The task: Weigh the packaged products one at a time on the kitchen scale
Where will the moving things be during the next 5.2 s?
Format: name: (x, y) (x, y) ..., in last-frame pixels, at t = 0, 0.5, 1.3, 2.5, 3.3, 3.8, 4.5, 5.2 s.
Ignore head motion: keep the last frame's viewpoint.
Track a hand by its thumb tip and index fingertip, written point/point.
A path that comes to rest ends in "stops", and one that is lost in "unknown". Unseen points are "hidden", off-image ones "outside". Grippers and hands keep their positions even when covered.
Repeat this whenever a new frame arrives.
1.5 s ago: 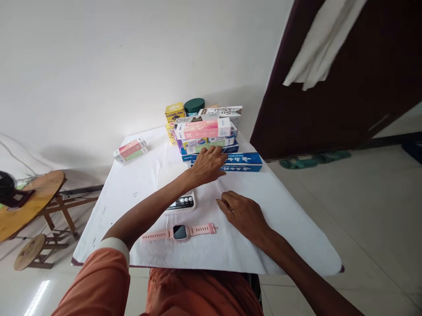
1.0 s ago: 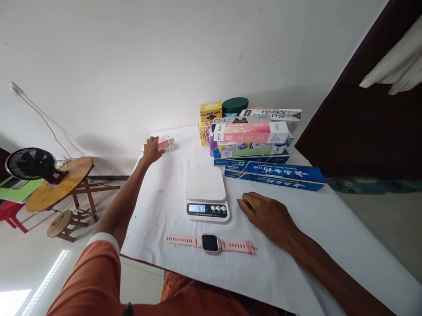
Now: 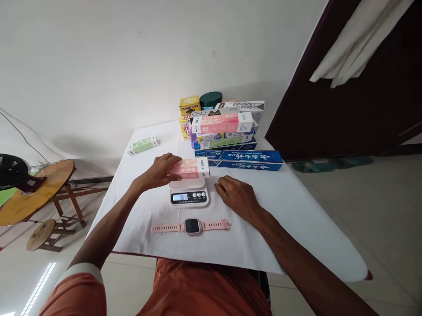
pink and white toothpaste box: (187, 168) (189, 171) (237, 149) (234, 152) stops
green and white toothpaste box: (142, 146) (142, 146) (142, 146) (148, 143) (191, 170) (192, 171) (236, 149) (237, 142)
left hand: (179, 177)/(182, 164) (179, 168)/(179, 148) (227, 157)/(232, 144) (146, 150)/(146, 141) (184, 179)/(196, 161) (184, 174)/(191, 150) (221, 159)/(225, 143) (176, 146)/(174, 139)

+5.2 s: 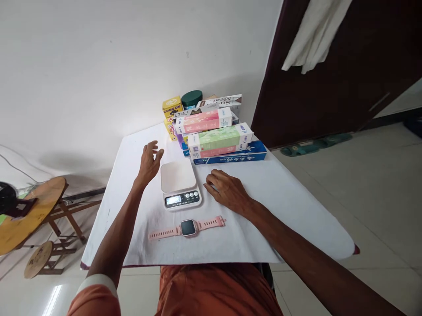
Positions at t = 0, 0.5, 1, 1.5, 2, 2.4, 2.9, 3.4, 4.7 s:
pink and white toothpaste box: (203, 121) (203, 121) (203, 121) (206, 118) (204, 118) (206, 119) (205, 117) (180, 159) (139, 147)
left hand: (163, 150)/(161, 143) (163, 163)/(168, 164) (173, 158)/(172, 150) (200, 122)/(200, 110) (199, 129)/(201, 111) (200, 128)/(206, 115) (197, 129)/(201, 113) (173, 172)/(176, 154) (136, 155)/(136, 147)
right hand: (206, 182)/(208, 185) (207, 185)/(198, 184) (208, 183)/(200, 182) (207, 183)/(203, 185) (206, 183)/(203, 185) (206, 183)/(203, 184) (206, 183)/(204, 185) (209, 179)/(207, 183) (211, 177)/(209, 183)

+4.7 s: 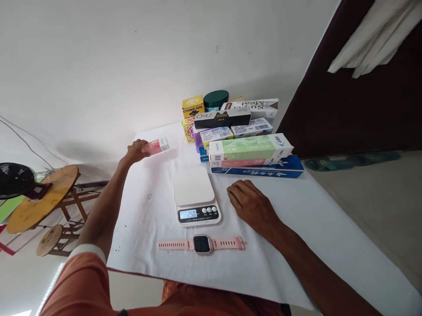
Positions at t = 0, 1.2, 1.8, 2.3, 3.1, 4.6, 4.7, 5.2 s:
pink and white toothpaste box: (246, 162) (246, 162) (246, 162) (246, 162) (246, 162) (257, 151) (237, 158) (190, 189)
green and white toothpaste box: (250, 149) (249, 146) (197, 189) (195, 194) (147, 158) (145, 155) stops
left hand: (148, 155)/(149, 146) (238, 155)/(236, 139) (190, 198)/(191, 182) (182, 186)/(177, 157) (144, 169)/(144, 158) (244, 163)/(243, 143) (230, 171)/(228, 150) (186, 199)/(186, 183)

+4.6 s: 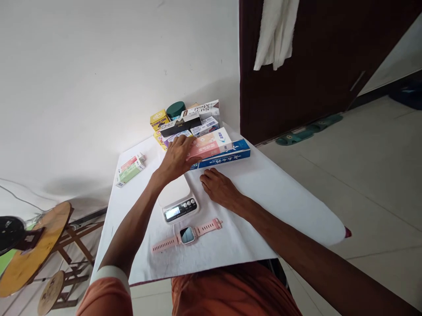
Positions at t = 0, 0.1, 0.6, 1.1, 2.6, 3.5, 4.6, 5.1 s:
blue toothpaste box with white Chinese lettering: (220, 157) (220, 157) (220, 157) (220, 157) (218, 155) (178, 180) (157, 190) (122, 162)
pink and white toothpaste box: (205, 147) (191, 155) (169, 191) (170, 192) (127, 185) stops
left hand: (201, 158)/(197, 143) (190, 167)/(185, 151) (168, 202)/(166, 187) (166, 202)/(162, 186) (204, 165)/(203, 157) (166, 193)/(166, 180) (150, 202)/(148, 189) (124, 167)/(123, 160)

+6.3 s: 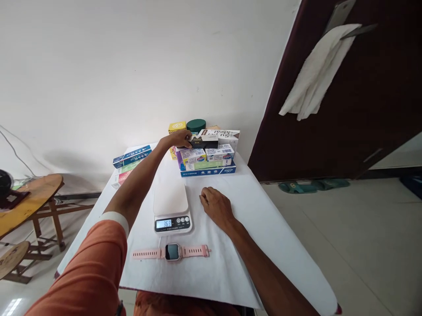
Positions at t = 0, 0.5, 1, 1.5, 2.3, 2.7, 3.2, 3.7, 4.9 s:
black and white long box: (199, 142) (175, 165) (166, 197) (166, 198) (131, 162) (134, 163) (131, 164) stops
small white and yellow soap box: (193, 155) (193, 155) (193, 155) (193, 155) (193, 155) (193, 155) (196, 153) (193, 153) (167, 195)
left hand: (189, 148)/(189, 143) (164, 171)/(161, 164) (159, 202)/(158, 193) (162, 204)/(162, 188) (129, 165)/(130, 161) (134, 163)/(134, 157) (199, 161)/(198, 148) (196, 166)/(200, 150) (169, 206)/(168, 185)

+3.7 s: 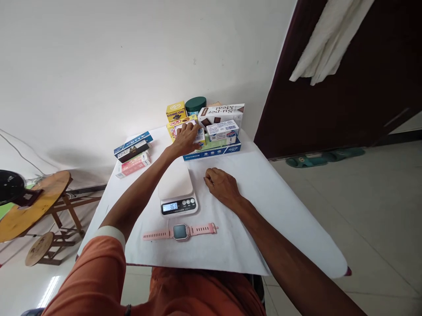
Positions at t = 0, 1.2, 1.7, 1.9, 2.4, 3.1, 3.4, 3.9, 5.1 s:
small white and yellow soap box: (194, 135) (171, 180) (131, 161) (124, 151) (129, 143) stops
small white and blue soap box: (222, 130) (222, 130) (222, 130) (222, 130) (222, 130) (222, 130) (225, 127) (181, 167) (151, 143)
left hand: (198, 148)/(202, 130) (173, 191)/(171, 171) (135, 168)/(131, 158) (126, 157)/(121, 150) (134, 143)/(124, 142) (208, 138)/(203, 127) (226, 136)/(221, 125) (183, 176)/(178, 162) (156, 144)/(148, 136)

